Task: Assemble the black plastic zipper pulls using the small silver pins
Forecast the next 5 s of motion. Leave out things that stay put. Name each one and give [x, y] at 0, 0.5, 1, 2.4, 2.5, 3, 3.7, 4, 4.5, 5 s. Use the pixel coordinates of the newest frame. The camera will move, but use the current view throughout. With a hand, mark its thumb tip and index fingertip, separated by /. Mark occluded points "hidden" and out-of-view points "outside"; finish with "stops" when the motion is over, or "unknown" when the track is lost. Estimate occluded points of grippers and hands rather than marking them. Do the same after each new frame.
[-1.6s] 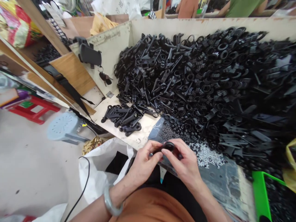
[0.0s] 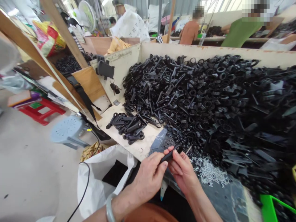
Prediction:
black plastic zipper pull: [170, 155] [127, 124] hidden hidden hidden hidden hidden hidden hidden hidden
black plastic zipper pull: hidden hidden [153, 126] [170, 160] [171, 160] [172, 164] [171, 167] [171, 167] [171, 169] [168, 171]
thin metal-tipped pick tool: [187, 152] [169, 131] [159, 119] [206, 146] [202, 159] [190, 171] [189, 178] [189, 180] [190, 182] [189, 173]
small black plastic ring insert: hidden hidden hidden [196, 142] [190, 153] [175, 162] [173, 166] [173, 166] [173, 167] [170, 170]
left hand: [167, 163]/[171, 166] [127, 127]/[128, 123] [135, 127]/[136, 119] [174, 165]/[175, 156] [174, 166]/[176, 157] [171, 172]/[177, 167] [173, 170]/[177, 164] [174, 170]/[176, 165] [174, 171]/[177, 166] [169, 172]/[173, 169]
right hand: [173, 151]/[167, 151] [153, 127]/[153, 124] [156, 120]/[156, 122] [197, 144]/[194, 138] [193, 152]/[188, 145] [180, 164]/[177, 162] [179, 170]/[174, 164] [179, 172]/[175, 167] [179, 175]/[175, 169] [173, 170]/[173, 167]

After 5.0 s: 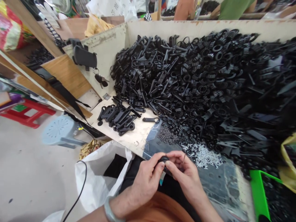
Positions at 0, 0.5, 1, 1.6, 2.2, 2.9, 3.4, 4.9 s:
black plastic zipper pull: [163, 160] [158, 164] [155, 158] [147, 143] [163, 144] [152, 143] [154, 148] [162, 154]
thin metal-tipped pick tool: [184, 160] [173, 160] [175, 151] [162, 142] [193, 147] [186, 151] [180, 150] [173, 159]
small black plastic ring insert: [165, 159] [159, 159] [156, 154] [149, 139] [151, 139] [154, 139] [154, 144] hidden
left hand: [164, 162]/[168, 157] [165, 172]/[166, 167] [162, 162]/[159, 161] [153, 143]/[153, 143] [159, 146]/[160, 148] [164, 144]/[161, 145] [165, 147]/[161, 145] [166, 166]/[168, 153]
right hand: [168, 159]/[167, 156] [164, 159]/[158, 153] [167, 148]/[162, 146] [163, 142]/[162, 144] [187, 143]/[184, 144] [180, 147]/[178, 150] [168, 149]/[165, 150] [169, 156]/[166, 153]

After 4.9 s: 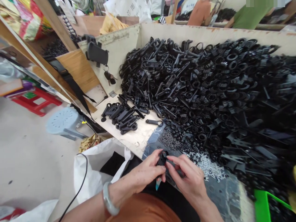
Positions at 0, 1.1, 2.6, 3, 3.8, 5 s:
black plastic zipper pull: [163, 158] [160, 154] [159, 152] stops
thin metal-tipped pick tool: [173, 165] [177, 163] [166, 162] [166, 160] [163, 157] [179, 156]
left hand: [166, 172]/[169, 159] [164, 156]/[164, 155] [163, 154]/[163, 154] [162, 154]/[162, 153] [160, 152]/[159, 153] [162, 153]/[163, 152]
right hand: [170, 162]/[167, 158] [174, 165]/[167, 151] [169, 164]/[160, 157] [169, 162]/[159, 158] [166, 159]/[159, 165] [176, 156]/[169, 151]

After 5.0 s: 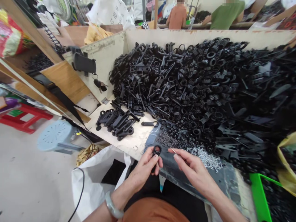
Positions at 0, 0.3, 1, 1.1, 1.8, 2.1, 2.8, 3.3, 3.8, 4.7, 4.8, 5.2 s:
black plastic zipper pull: [156, 154] [158, 153] [161, 150] [160, 152] [159, 161] [158, 163] [158, 163] [157, 162] [144, 153] [161, 148] [157, 149] [147, 150]
thin metal-tipped pick tool: [177, 154] [176, 155] [175, 149] [172, 149] [162, 153] [160, 155] [160, 154] [160, 153] [193, 167] [174, 148] [169, 147] [168, 148]
left hand: [160, 153]/[161, 152] [153, 150]/[160, 141] [169, 156]/[168, 151] [169, 159]/[168, 154] [168, 165]/[166, 166] [166, 168]/[164, 167] [164, 166]/[162, 166] [165, 166]/[162, 166] [152, 158]/[151, 154] [159, 151]/[161, 153] [157, 150]/[159, 153] [160, 151]/[156, 154]
right hand: [174, 155]/[167, 151] [177, 157]/[169, 152] [168, 148]/[164, 141] [166, 149]/[161, 142] [164, 157]/[157, 157] [163, 158]/[156, 159] [163, 158]/[155, 155] [163, 156]/[157, 161] [185, 163]/[180, 160] [172, 148]/[168, 150] [170, 148]/[167, 150] [166, 147]/[164, 151]

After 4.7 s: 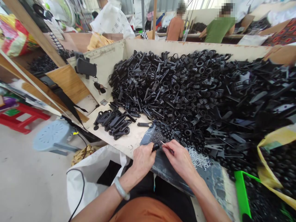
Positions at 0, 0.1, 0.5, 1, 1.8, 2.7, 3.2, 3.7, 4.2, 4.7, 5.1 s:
black plastic zipper pull: [155, 147] [151, 148] [141, 148] [143, 151] [148, 151] [151, 151] [155, 156] [156, 156] [157, 157] [154, 156] [153, 154]
thin metal-tipped pick tool: [166, 147] [162, 146] [161, 146] [162, 145] [166, 154] [171, 156] [173, 157] [165, 159] [167, 160] [161, 162] [167, 156]
left hand: [153, 150]/[155, 152] [151, 149]/[152, 152] [152, 149]/[149, 152] [155, 153]/[152, 154] [160, 151]/[155, 154] [163, 151]/[155, 156] [166, 158]/[164, 159] [159, 168]/[159, 161] [158, 168]/[160, 164] [157, 160]/[158, 160] [157, 156]/[157, 159]
right hand: [164, 147]/[161, 149] [163, 147]/[160, 149] [159, 146]/[157, 150] [155, 150]/[154, 153] [160, 154]/[157, 154] [164, 154]/[161, 153] [166, 156]/[165, 154] [161, 159]/[159, 157] [161, 158]/[160, 164] [161, 161]/[153, 158] [168, 161]/[160, 152]

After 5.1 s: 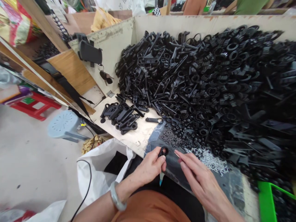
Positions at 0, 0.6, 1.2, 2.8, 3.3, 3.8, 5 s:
black plastic zipper pull: [163, 153] [163, 153] [162, 153] [170, 146] [175, 153] [173, 149] [173, 156]
thin metal-tipped pick tool: [179, 158] [169, 159] hidden hidden hidden hidden hidden
left hand: [167, 156]/[166, 159] [166, 157]/[166, 159] [165, 155]/[164, 158] [168, 139]/[175, 138] [174, 147]/[177, 143] [179, 153]/[178, 145] [173, 164]/[174, 148]
right hand: [181, 164]/[171, 152] [177, 167]/[166, 156] [174, 170]/[165, 157] [175, 156]/[174, 150] [181, 156]/[178, 152] [178, 156]/[175, 158] [174, 160]/[169, 157]

